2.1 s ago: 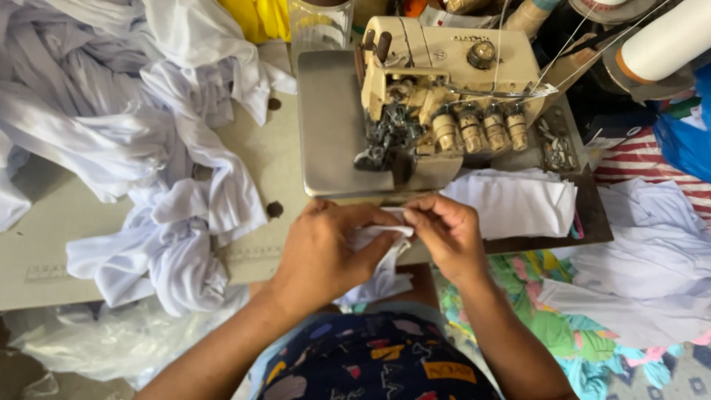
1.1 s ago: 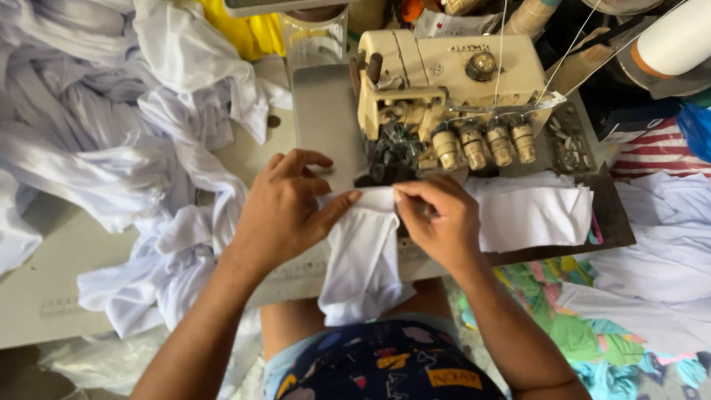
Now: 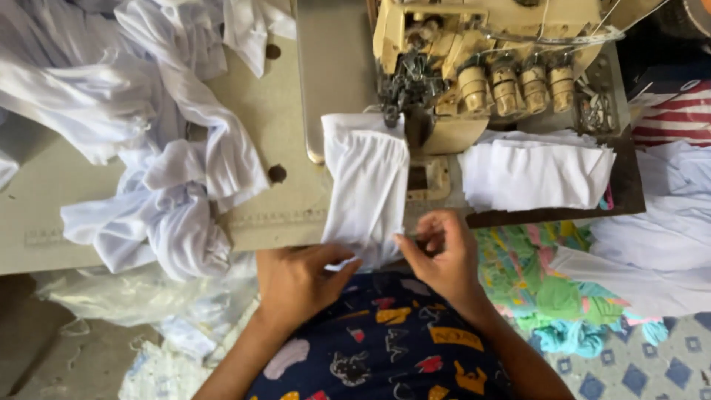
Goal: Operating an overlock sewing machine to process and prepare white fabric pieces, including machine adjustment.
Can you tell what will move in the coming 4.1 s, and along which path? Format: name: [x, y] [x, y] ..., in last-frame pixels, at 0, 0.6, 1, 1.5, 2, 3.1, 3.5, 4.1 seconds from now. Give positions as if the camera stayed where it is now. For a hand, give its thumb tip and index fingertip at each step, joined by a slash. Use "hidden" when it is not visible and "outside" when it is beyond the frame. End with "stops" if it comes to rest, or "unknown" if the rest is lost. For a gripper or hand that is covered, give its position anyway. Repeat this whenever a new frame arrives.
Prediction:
white fabric sleeve with cuff: [366, 194] [366, 203] [368, 222] [376, 239] [379, 238] [381, 222] [369, 213] [371, 209]
left hand: [351, 264]/[346, 258] [346, 283]/[334, 283] [366, 305]/[377, 290] [363, 317]/[378, 287] [382, 314]/[385, 300] [365, 234]/[363, 228] [345, 169]/[330, 151] [413, 188]/[404, 138]
right hand: [398, 236]/[421, 223] [413, 261]/[418, 262] [407, 252]/[396, 252] [411, 258]/[421, 255] [417, 288]/[448, 295] [414, 268]/[412, 277] [393, 261]/[385, 262] [393, 258]/[395, 269]

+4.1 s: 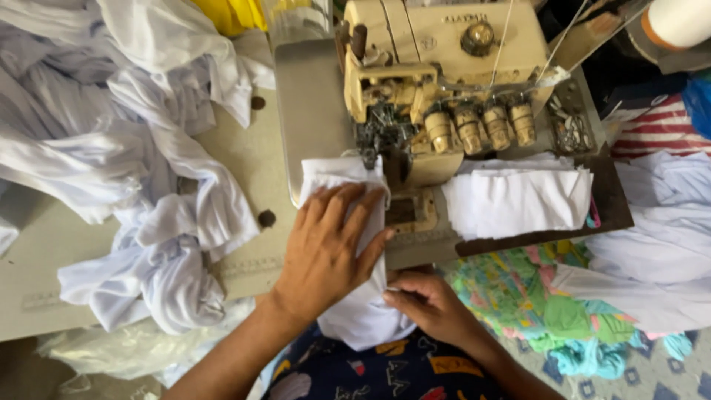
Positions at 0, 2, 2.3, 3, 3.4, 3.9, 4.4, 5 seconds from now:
white fabric sleeve with cuff: [358, 251] [347, 243] [355, 245] [357, 249] [355, 246] [352, 209] [342, 175] [342, 195]
left hand: [393, 232]/[380, 186] [436, 268]/[437, 247] [388, 229]/[390, 206] [392, 237]/[378, 184] [390, 236]/[378, 182] [339, 165]/[337, 147] [316, 178]/[311, 170] [335, 304]/[324, 312]
right hand: [385, 296]/[388, 308] [390, 280]/[413, 293] [381, 288]/[384, 294] [384, 305]/[394, 318] [387, 301]/[395, 314] [394, 245]/[388, 250] [382, 187]/[384, 206] [419, 295]/[421, 278]

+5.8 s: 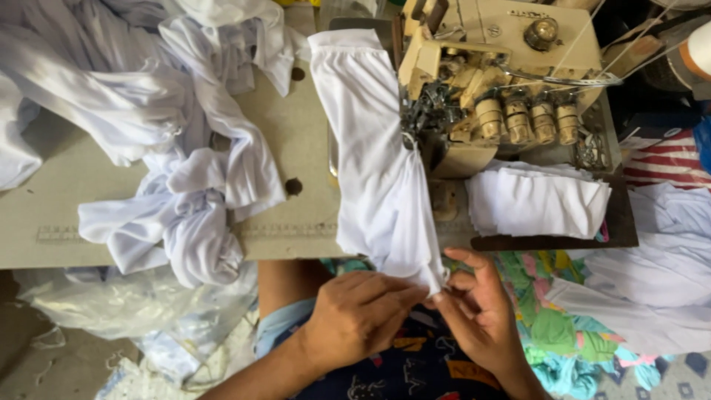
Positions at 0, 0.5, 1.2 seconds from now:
left hand: [411, 305]/[423, 293] [373, 125]/[377, 97] [354, 118]/[342, 83]
right hand: [436, 296]/[446, 254] [435, 286]/[447, 248] [412, 222]/[433, 180]

